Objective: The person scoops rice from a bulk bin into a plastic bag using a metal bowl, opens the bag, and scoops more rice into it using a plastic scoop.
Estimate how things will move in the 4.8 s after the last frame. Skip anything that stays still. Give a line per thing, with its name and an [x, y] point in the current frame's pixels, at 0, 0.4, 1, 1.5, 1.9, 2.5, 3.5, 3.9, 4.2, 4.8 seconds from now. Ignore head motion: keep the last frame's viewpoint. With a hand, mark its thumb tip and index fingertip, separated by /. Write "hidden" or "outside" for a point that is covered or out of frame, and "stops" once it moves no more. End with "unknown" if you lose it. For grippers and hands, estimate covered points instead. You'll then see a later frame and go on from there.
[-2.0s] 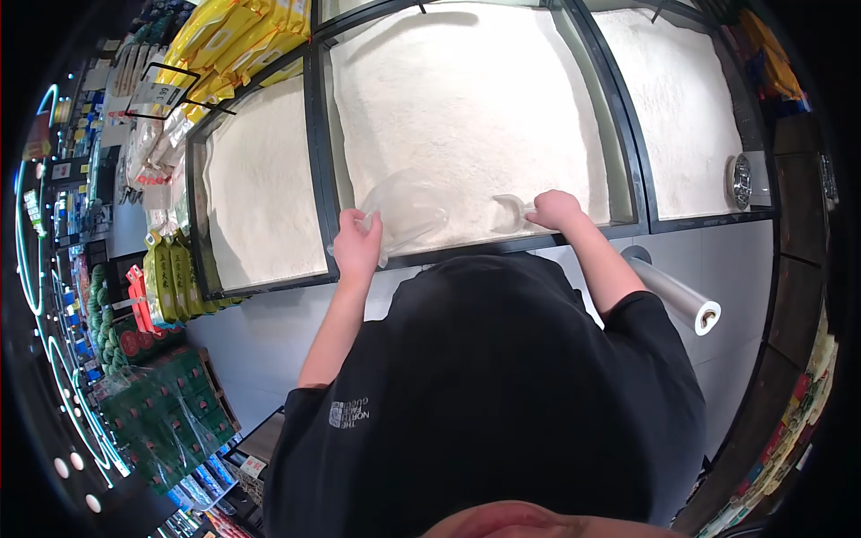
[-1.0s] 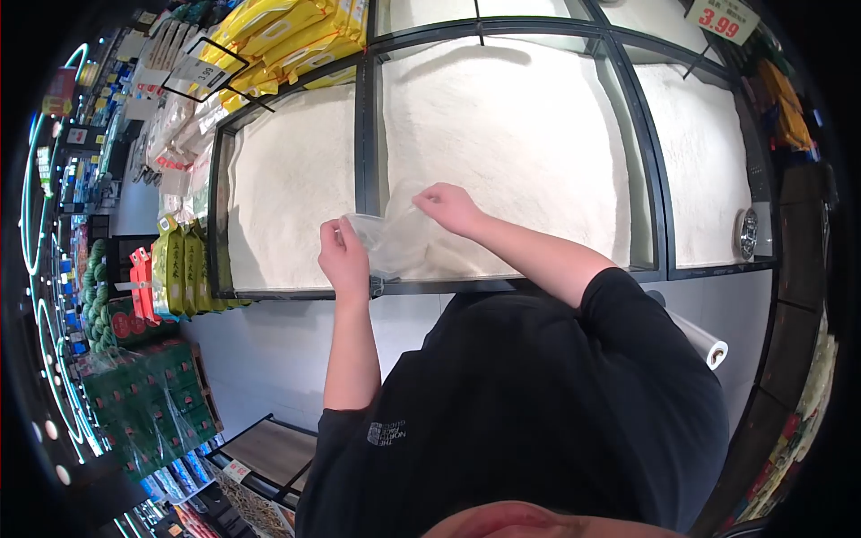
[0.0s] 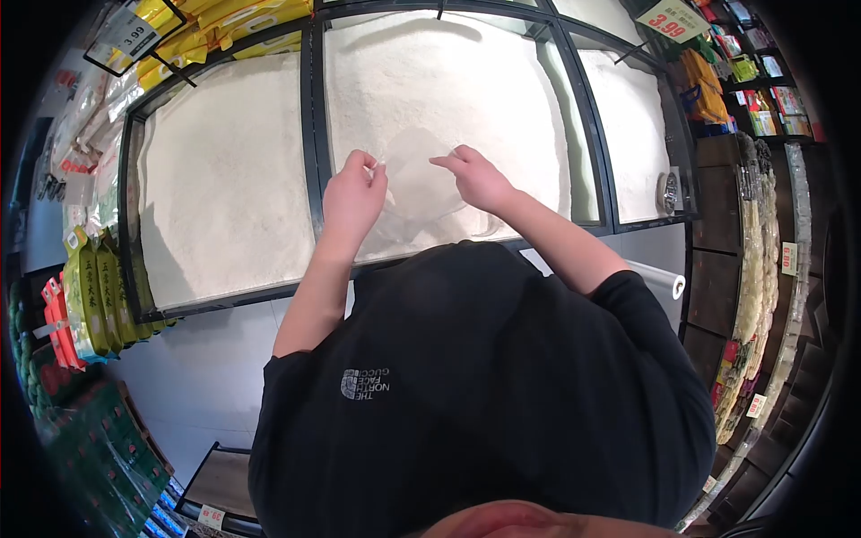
clear plastic bag: [417, 182] [423, 186] [473, 186] [495, 181] [486, 181] [440, 190] [467, 178] [460, 179] [434, 194] [421, 200]
clear plastic scoop: [471, 222] [471, 222] [491, 215] [522, 202] [544, 179] [488, 182] [505, 212] [533, 194] [516, 183] [505, 187]
left hand: [384, 170]/[373, 171] [379, 185]/[371, 186] [437, 189]/[426, 189] [471, 182]/[459, 182] [481, 180]/[470, 178] [486, 191]/[476, 187] [477, 196]/[466, 196] [478, 193]/[467, 193] [484, 193]/[472, 190] [474, 198]/[462, 196]
right hand: [466, 177]/[435, 163] [471, 172]/[466, 150] [503, 221]/[514, 220] [547, 206]/[550, 211] [576, 183]/[577, 193] [504, 180]/[515, 184] [528, 205]/[534, 212] [567, 189]/[570, 196] [555, 174]/[559, 182] [542, 175]/[551, 186]

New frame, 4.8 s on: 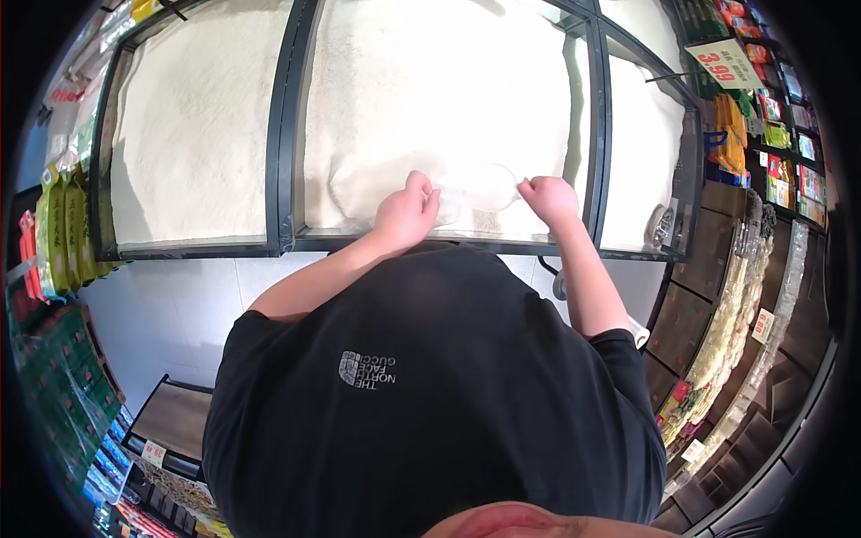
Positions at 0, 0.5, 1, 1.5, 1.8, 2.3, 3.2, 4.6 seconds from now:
clear plastic bag: [377, 186] [415, 170] [429, 166] [408, 171] [386, 182] [370, 180] [413, 170] [398, 175]
clear plastic scoop: [478, 187] [524, 201] [476, 210] [511, 180] [450, 176] [479, 181] [478, 208] [502, 203]
left hand: [437, 194]/[424, 190] [431, 190]/[419, 187] [429, 188]/[416, 185] [435, 184]/[424, 180] [441, 190]/[428, 186] [416, 190]/[404, 187] [417, 196]/[404, 195] [413, 198]/[400, 198]
right hand: [525, 182]/[533, 195] [561, 201]/[565, 208] [513, 206]/[517, 212] [555, 187]/[557, 194] [482, 162]/[496, 177] [530, 178]/[539, 190] [511, 203]/[515, 209] [534, 196]/[543, 205]

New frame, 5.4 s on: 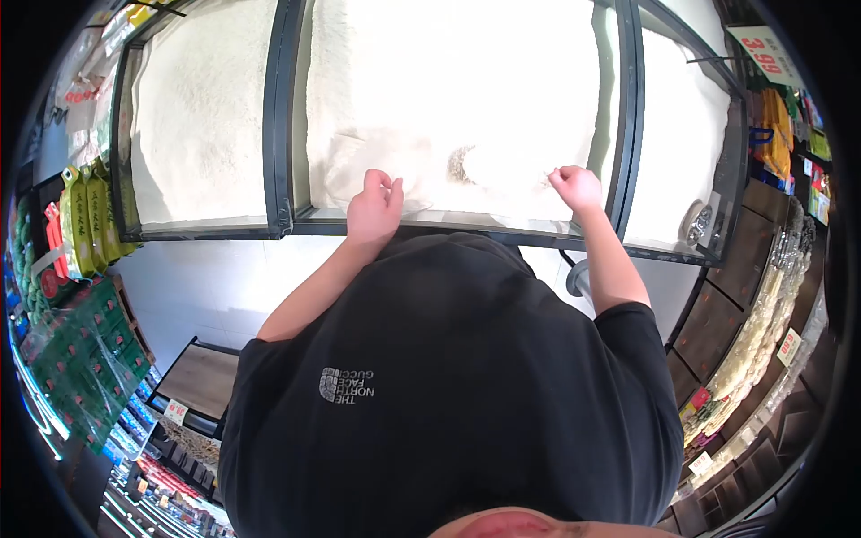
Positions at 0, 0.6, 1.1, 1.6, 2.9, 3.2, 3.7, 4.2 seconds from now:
clear plastic bag: [374, 159] [344, 176] [335, 178] [356, 182] [343, 178] [333, 183] [361, 171] [380, 176]
clear plastic scoop: [500, 167] [400, 164] [467, 163] [479, 190] [397, 165] [416, 164] [533, 186] [569, 187]
left hand: [400, 183]/[386, 185] [397, 193]/[385, 192] [368, 193]/[356, 191] [361, 196]/[348, 194] [390, 188]/[377, 190] [381, 190]/[368, 192] [373, 188]/[361, 189] [372, 198]/[356, 192]
right hand: [554, 173]/[559, 181] [438, 155]/[463, 164] [526, 173]/[541, 190] [503, 188]/[517, 198] [440, 151]/[465, 160] [469, 152]/[493, 163] [568, 202]/[581, 208] [608, 199]/[608, 196]

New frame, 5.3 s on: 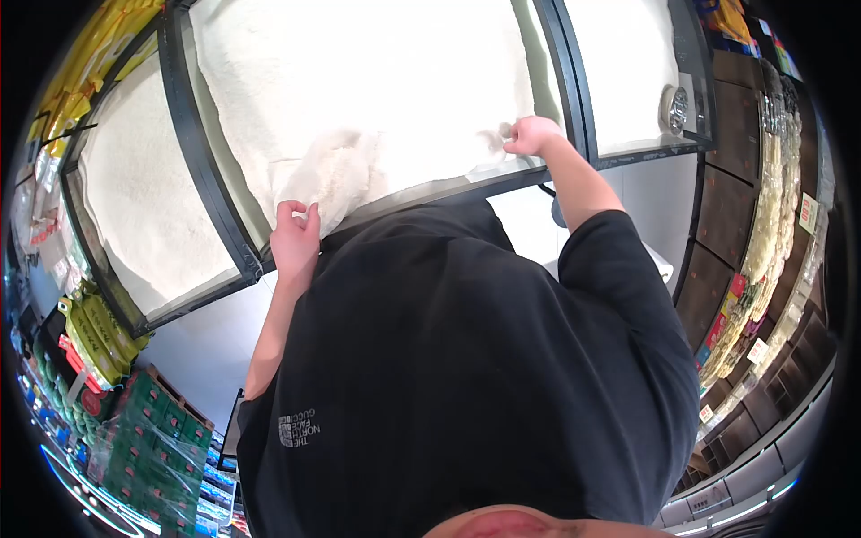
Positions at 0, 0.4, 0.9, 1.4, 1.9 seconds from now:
clear plastic bag: [331, 178] [311, 183] [283, 201] [266, 215] [294, 195]
clear plastic scoop: [487, 145] [438, 139] [322, 169] [350, 155] [520, 118]
left hand: [314, 207]/[304, 213] [313, 196]/[304, 205] [318, 196]/[308, 200] [305, 209]/[295, 212] [342, 236]/[306, 206]
right hand: [511, 149]/[519, 143] [492, 131]/[500, 122] [361, 155]/[383, 134] [398, 150]/[433, 136] [543, 127]/[552, 133]

